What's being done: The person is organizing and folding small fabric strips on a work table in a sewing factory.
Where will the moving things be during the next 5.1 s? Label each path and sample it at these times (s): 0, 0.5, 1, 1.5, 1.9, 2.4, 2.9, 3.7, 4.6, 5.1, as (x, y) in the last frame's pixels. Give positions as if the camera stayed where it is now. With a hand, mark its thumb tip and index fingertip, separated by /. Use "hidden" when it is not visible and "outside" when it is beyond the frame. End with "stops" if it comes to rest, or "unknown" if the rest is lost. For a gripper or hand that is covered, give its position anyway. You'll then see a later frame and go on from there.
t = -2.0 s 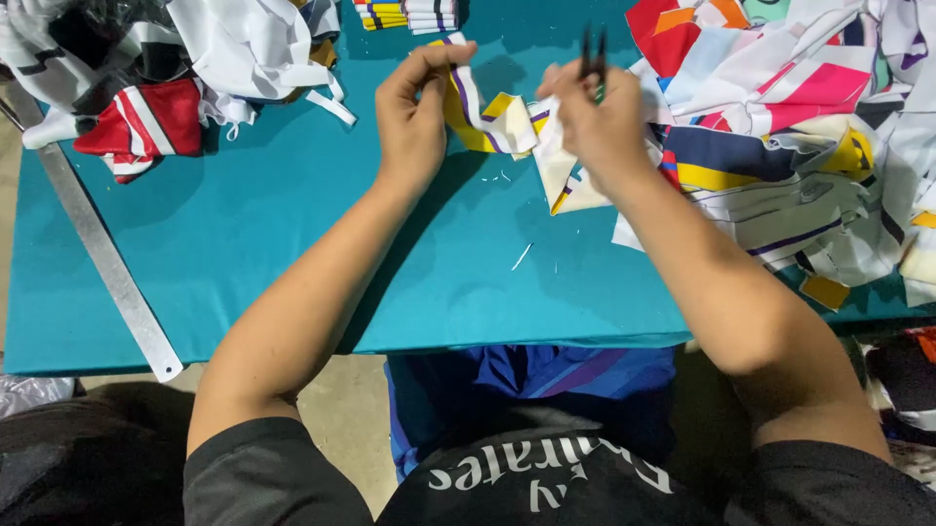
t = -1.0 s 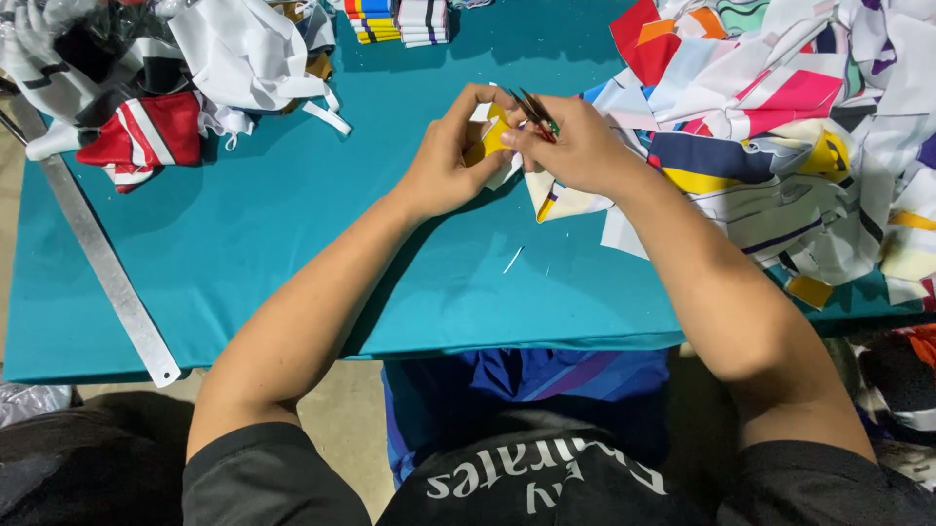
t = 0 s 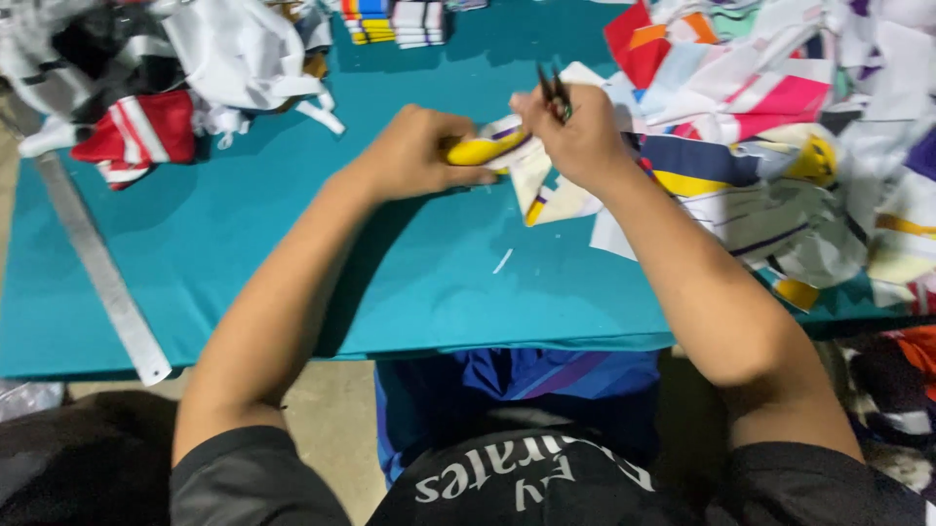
yellow and white fabric strip with purple stripe: (490, 148) (480, 168) (489, 155) (510, 139) (481, 160) (501, 150) (490, 96) (489, 83) (458, 122) (484, 122)
thread snips: (554, 94) (521, 121) (555, 95) (580, 78) (572, 79) (563, 81) (554, 82) (578, 75) (527, 139) (543, 106)
left hand: (496, 183)/(464, 163) (467, 106)/(456, 90) (468, 36)/(476, 22) (505, 140)/(504, 122) (461, 141)/(482, 150) (452, 117)/(475, 128) (439, 129)/(464, 58) (428, 78)/(419, 56) (413, 63)/(397, 96) (455, 94)/(469, 117)
right hand: (520, 97)/(519, 110) (490, 139)/(484, 139) (516, 101)/(511, 99) (531, 81)/(524, 82) (570, 50)/(553, 39) (496, 96)/(485, 85) (502, 108)/(514, 122) (532, 106)/(549, 103) (483, 174)/(488, 154) (497, 140)/(503, 121)

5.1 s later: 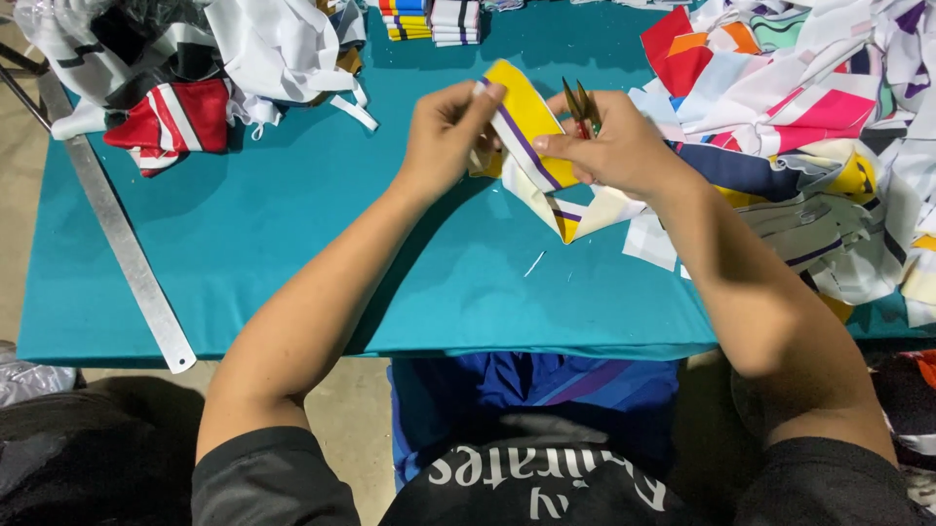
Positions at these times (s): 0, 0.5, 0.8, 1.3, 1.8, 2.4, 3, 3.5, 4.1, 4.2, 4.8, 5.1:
yellow and white fabric strip with purple stripe: (521, 124) (522, 131) (519, 115) (502, 119) (510, 129) (509, 132) (503, 133) (504, 122) stops
thread snips: (581, 111) (576, 120) (573, 119) (567, 137) (565, 134) (568, 105) (534, 123) stops
left hand: (497, 96)/(506, 119) (518, 124)/(491, 41) (496, 92)/(515, 141) (511, 108)/(511, 122) (502, 106)/(492, 64) (490, 103)/(517, 95) (489, 103)/(510, 93) (512, 109)/(510, 83) stops
right hand: (533, 143)/(538, 124) (534, 142)/(546, 130) (532, 141)/(539, 90) (524, 166)/(517, 89) (528, 164)/(519, 116) (561, 112)/(565, 100) (530, 129)/(522, 114) stops

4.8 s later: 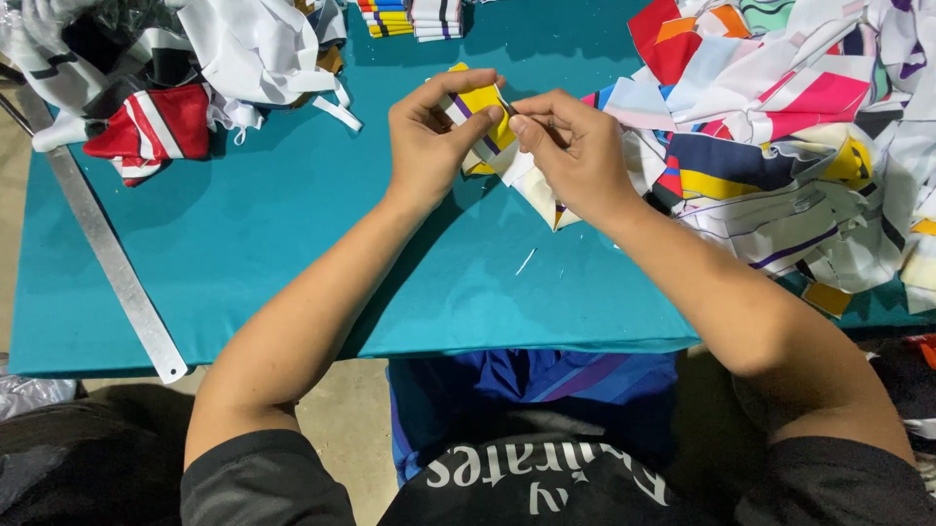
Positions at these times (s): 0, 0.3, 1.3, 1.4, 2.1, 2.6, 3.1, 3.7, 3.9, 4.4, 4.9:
thread snips: (513, 113) (515, 112) (513, 109) (513, 110) (515, 110) (519, 109) (520, 106) (516, 111) (515, 108) (521, 121) (536, 147)
right hand: (513, 125)/(507, 107) (515, 124)/(509, 108) (514, 124)/(508, 108) (514, 123)/(506, 111) (512, 121)/(508, 103) (516, 121)/(512, 102) (517, 116)/(513, 95) (516, 121)/(509, 110) (516, 118)/(507, 105) (523, 114)/(510, 126) (523, 112)/(513, 134)

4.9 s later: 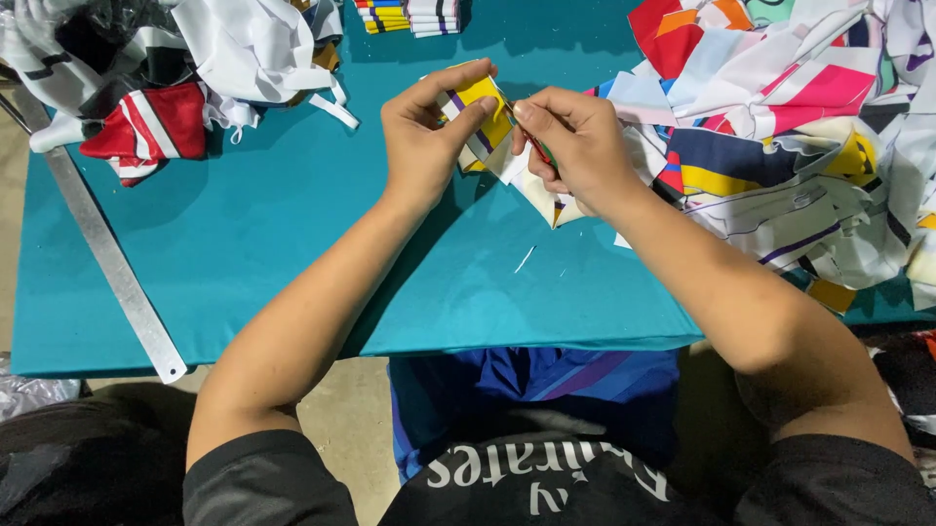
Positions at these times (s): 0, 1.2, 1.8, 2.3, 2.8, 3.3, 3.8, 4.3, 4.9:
left hand: (489, 96)/(488, 67) (507, 114)/(499, 69) (509, 116)/(498, 67) (512, 121)/(500, 68) stops

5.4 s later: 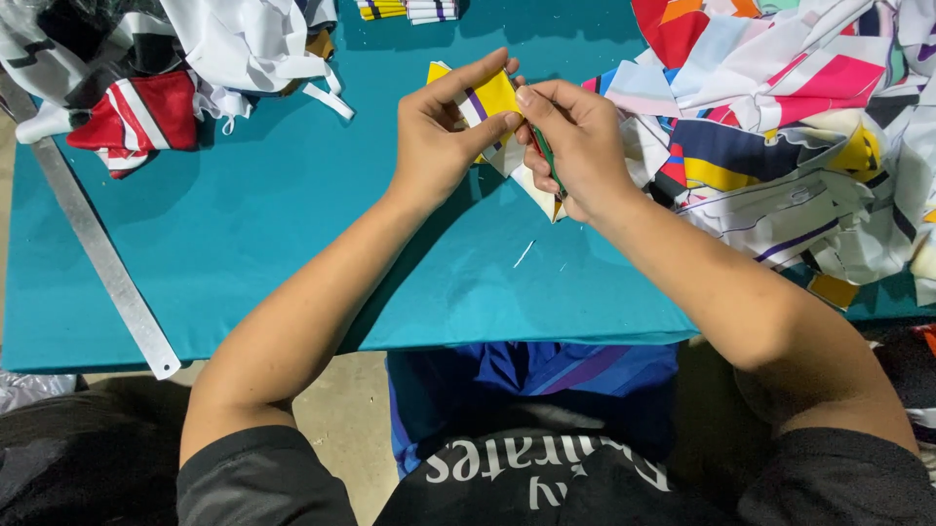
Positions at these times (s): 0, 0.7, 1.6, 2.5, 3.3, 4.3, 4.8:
thread snips: (540, 140) (542, 140) (541, 137) (533, 125) (539, 134) (541, 142) (529, 123)
left hand: (519, 118)/(506, 56) (522, 123)/(507, 52) (520, 120)/(504, 46) (485, 86)/(483, 46) (510, 110)/(494, 46) stops

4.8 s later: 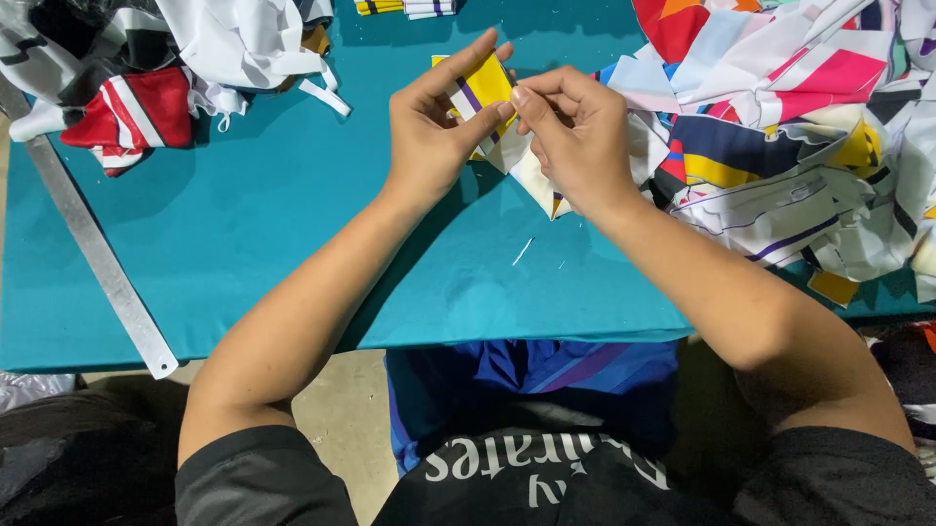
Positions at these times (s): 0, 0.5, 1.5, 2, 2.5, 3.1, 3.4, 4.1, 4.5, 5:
thread snips: (526, 120) (524, 117) (517, 91) (514, 92) (505, 87) (506, 85) (506, 82) (521, 84) (573, 82) (564, 73)
left hand: (512, 107)/(493, 40) (512, 110)/(496, 42) (514, 111)/(496, 42) (489, 85)/(490, 42) (495, 91)/(489, 47) (495, 92)/(486, 45) (494, 91)/(485, 45) (498, 95)/(489, 50) (441, 65)/(457, 35) (431, 69)/(448, 45)
right hand: (520, 92)/(516, 98) (517, 94)/(512, 95) (515, 94)/(513, 94) (520, 91)/(518, 93) (509, 102)/(510, 91) (509, 103)/(512, 89) (509, 101)/(511, 85) (520, 88)/(513, 82) (553, 64)/(571, 19) (527, 139)/(512, 131)

